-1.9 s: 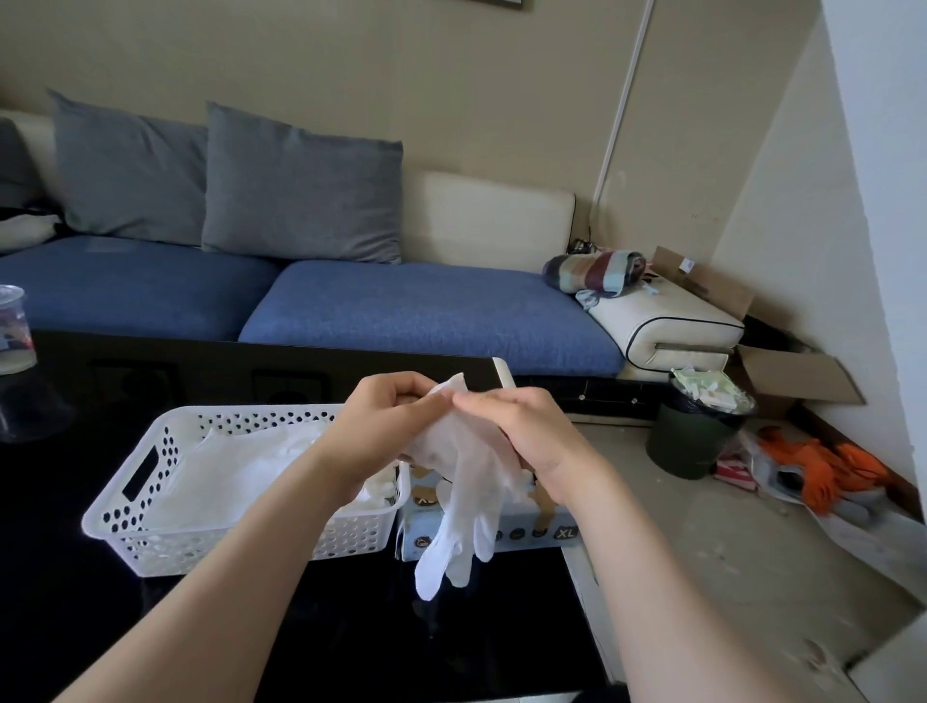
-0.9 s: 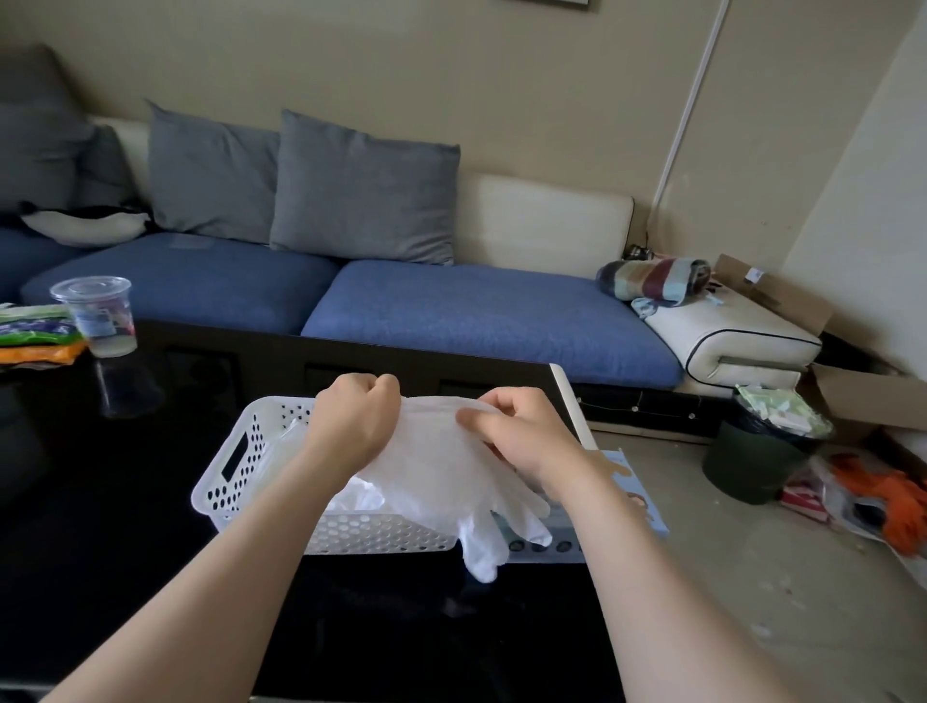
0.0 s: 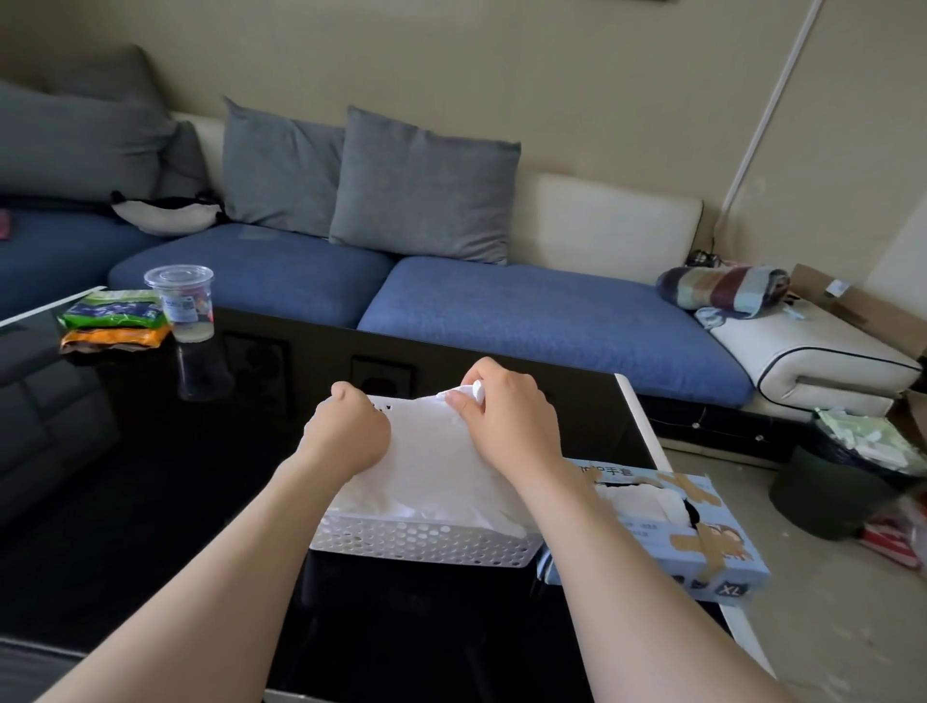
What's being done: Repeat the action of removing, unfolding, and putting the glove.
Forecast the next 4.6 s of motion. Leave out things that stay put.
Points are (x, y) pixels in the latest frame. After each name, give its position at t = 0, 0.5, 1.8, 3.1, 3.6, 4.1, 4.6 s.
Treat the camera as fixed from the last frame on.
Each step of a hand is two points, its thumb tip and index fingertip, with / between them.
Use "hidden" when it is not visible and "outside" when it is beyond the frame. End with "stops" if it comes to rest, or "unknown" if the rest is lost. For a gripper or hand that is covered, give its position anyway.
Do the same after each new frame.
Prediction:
white disposable glove: (645, 504) (645, 504) (629, 502) (667, 464) (671, 464) (654, 451) (647, 442)
left hand: (363, 407)/(355, 400) (347, 418)/(352, 391) (573, 467)/(569, 454) (626, 541)/(584, 505) (659, 452)/(633, 457) (594, 418)/(582, 404) (674, 449)/(670, 413)
right hand: (453, 387)/(470, 387) (445, 412)/(453, 385) (629, 498)/(627, 461) (678, 388)/(683, 428) (648, 394)/(644, 426) (663, 415)/(651, 397) (659, 411)/(644, 410)

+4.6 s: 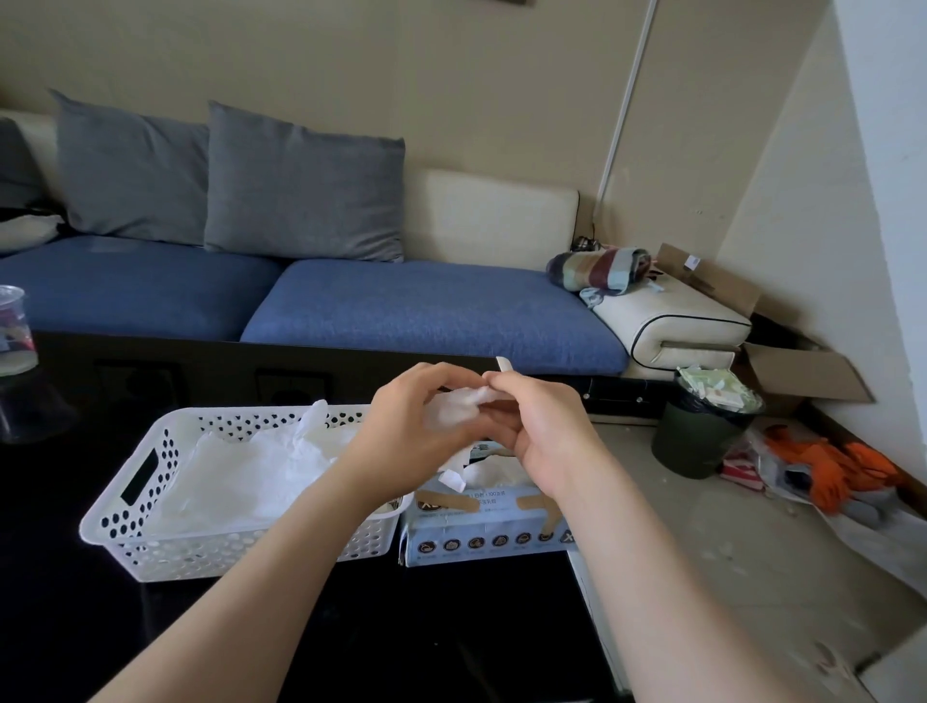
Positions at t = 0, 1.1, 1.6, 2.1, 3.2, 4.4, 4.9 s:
white disposable glove: (456, 413) (412, 453) (366, 471) (334, 460) (319, 454) (282, 480) (309, 476)
left hand: (491, 416)/(487, 384) (403, 358)/(377, 413) (303, 368)/(312, 411) (241, 385)/(241, 384) (298, 347)/(287, 350) (219, 423)/(189, 419) (282, 491)/(291, 436)
right hand: (488, 383)/(479, 385) (431, 395)/(444, 404) (378, 435)/(387, 452) (361, 391)/(381, 425) (316, 415)/(337, 427) (298, 412)/(294, 395) (306, 408)/(301, 400)

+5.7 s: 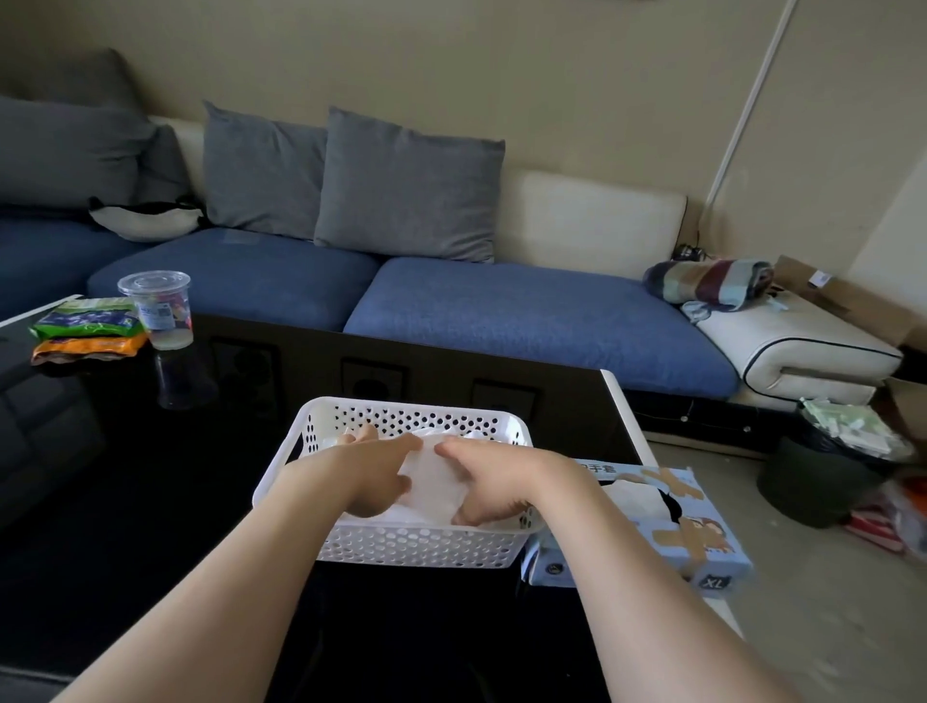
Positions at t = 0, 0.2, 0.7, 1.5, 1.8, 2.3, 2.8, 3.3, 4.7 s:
white disposable glove: (432, 481) (441, 472) (385, 466) stops
white disposable glove: (637, 502) (637, 502) (637, 502) (635, 497) (628, 497) (631, 478) (691, 403) (638, 440) (577, 466)
left hand: (403, 481)/(421, 442) (395, 449)/(427, 429) (546, 462)/(550, 456) (607, 542)/(578, 498) (610, 545)/(579, 495) (607, 545)/(573, 509) (613, 544)/(579, 492) (648, 484)/(614, 423) (558, 345)/(513, 405)
right hand: (460, 521)/(437, 444) (455, 509)/(445, 420) (642, 471)/(617, 449) (622, 453)/(621, 474) (603, 446)/(633, 490) (621, 423)/(629, 465) (732, 353)/(723, 410) (664, 397)/(651, 411) (588, 428)/(598, 444)

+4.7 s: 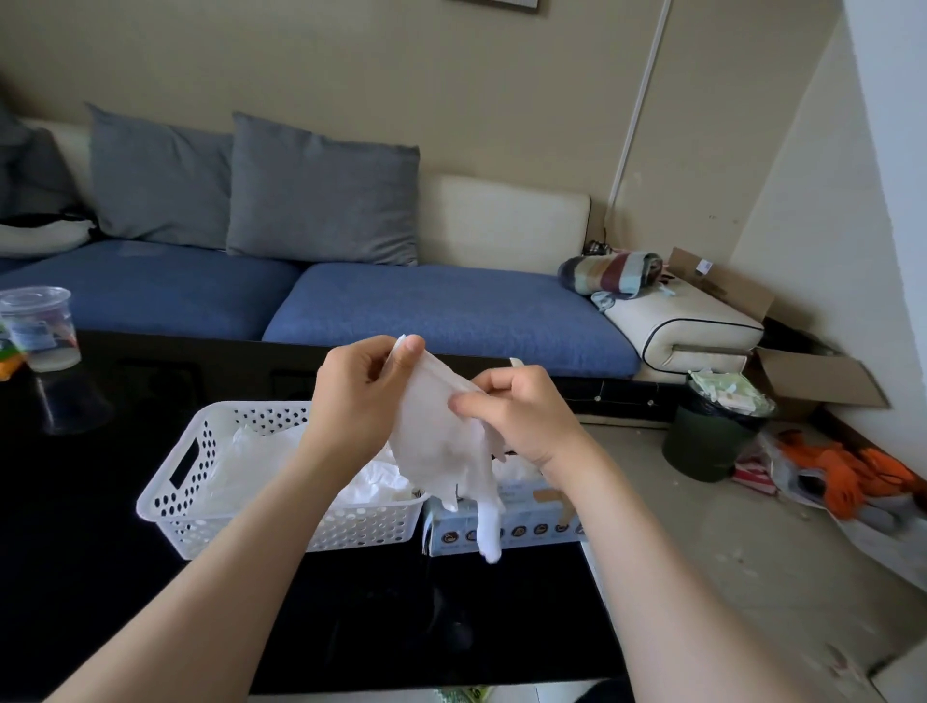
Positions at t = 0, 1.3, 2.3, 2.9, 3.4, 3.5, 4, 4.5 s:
white disposable glove: (442, 435) (309, 465) (337, 450) (289, 460) stops
white disposable glove: (516, 471) (516, 471) hidden (490, 469) (494, 466) (495, 461) (506, 414) (507, 415)
left hand: (416, 330)/(384, 387) (230, 440)/(225, 444) (352, 464)/(322, 430) (459, 456)/(446, 443) (485, 502)/(461, 454) (484, 501)/(462, 452) (487, 505)/(460, 462) (516, 434)/(465, 411)
right hand: (456, 402)/(465, 415) (331, 413)/(346, 381) (352, 462)/(357, 436) (507, 470)/(497, 442) (492, 440)/(494, 455) (501, 426)/(497, 448) (526, 359)/(540, 394) (521, 363)/(526, 369)

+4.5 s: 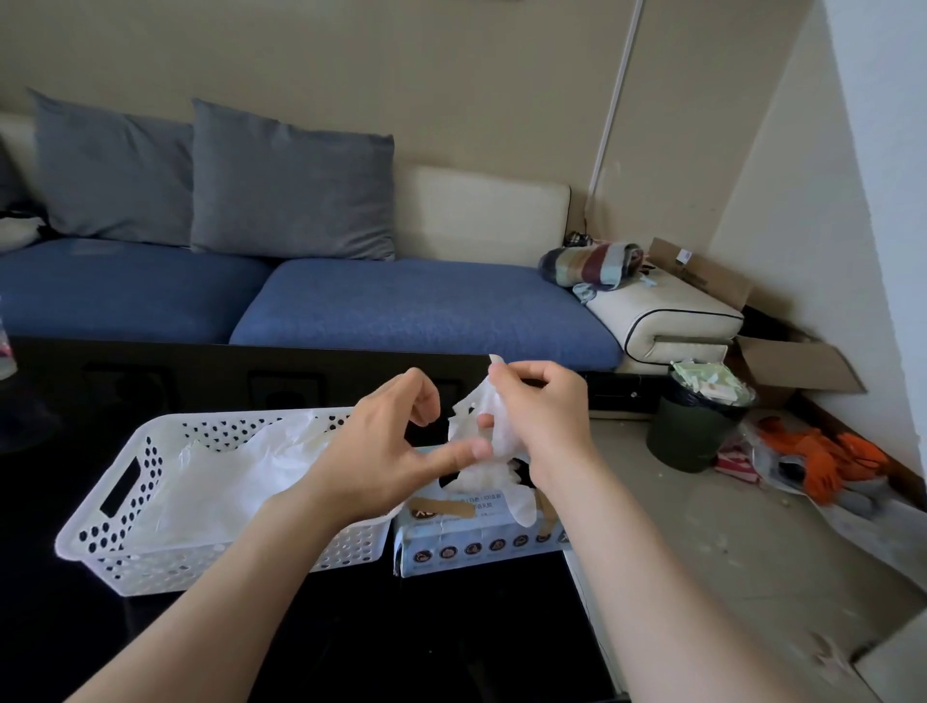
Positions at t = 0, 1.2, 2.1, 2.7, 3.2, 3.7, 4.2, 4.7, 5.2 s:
white disposable glove: (482, 420) (416, 439) (415, 448) (348, 442) (230, 463) (185, 478) (193, 483) (241, 484) (241, 484)
white disposable glove: (495, 481) (495, 481) (495, 481) (495, 481) (495, 481) (495, 481) (495, 481) (484, 483) (473, 485)
left hand: (488, 445)/(434, 418) (409, 371)/(425, 393) (390, 349)/(397, 367) (312, 340)/(324, 368) (214, 400)/(216, 413) (166, 477)/(157, 466) (251, 449)/(250, 425) (301, 426)/(301, 432) (451, 475)/(443, 444)
right hand: (495, 363)/(501, 369) (469, 406)/(458, 367) (440, 408)/(465, 436) (400, 395)/(411, 411) (349, 394)/(357, 403) (318, 400)/(326, 387) (318, 470)/(287, 420) (412, 443)/(399, 431) (504, 469)/(496, 450)

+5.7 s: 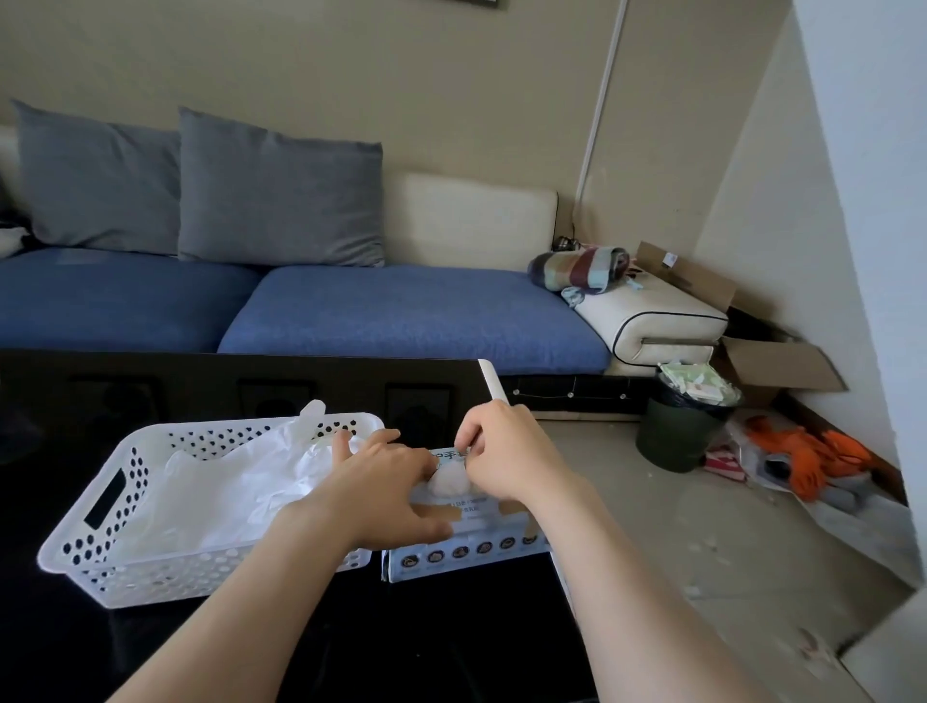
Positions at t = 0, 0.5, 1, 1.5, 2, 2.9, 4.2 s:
white disposable glove: (452, 478) (462, 463) (480, 442) (467, 408) (454, 443) (368, 460) (254, 485)
left hand: (458, 519)/(428, 490) (457, 521)/(448, 448) (457, 520)/(436, 464) (436, 415)/(441, 419) (415, 387)/(423, 392) (353, 355)/(371, 386) (159, 435)/(131, 456)
right hand: (482, 451)/(458, 449) (483, 402)/(465, 399) (526, 362)/(501, 354) (540, 364)/(527, 344) (448, 380)/(445, 404) (394, 443)/(388, 466) (324, 409)/(329, 435)

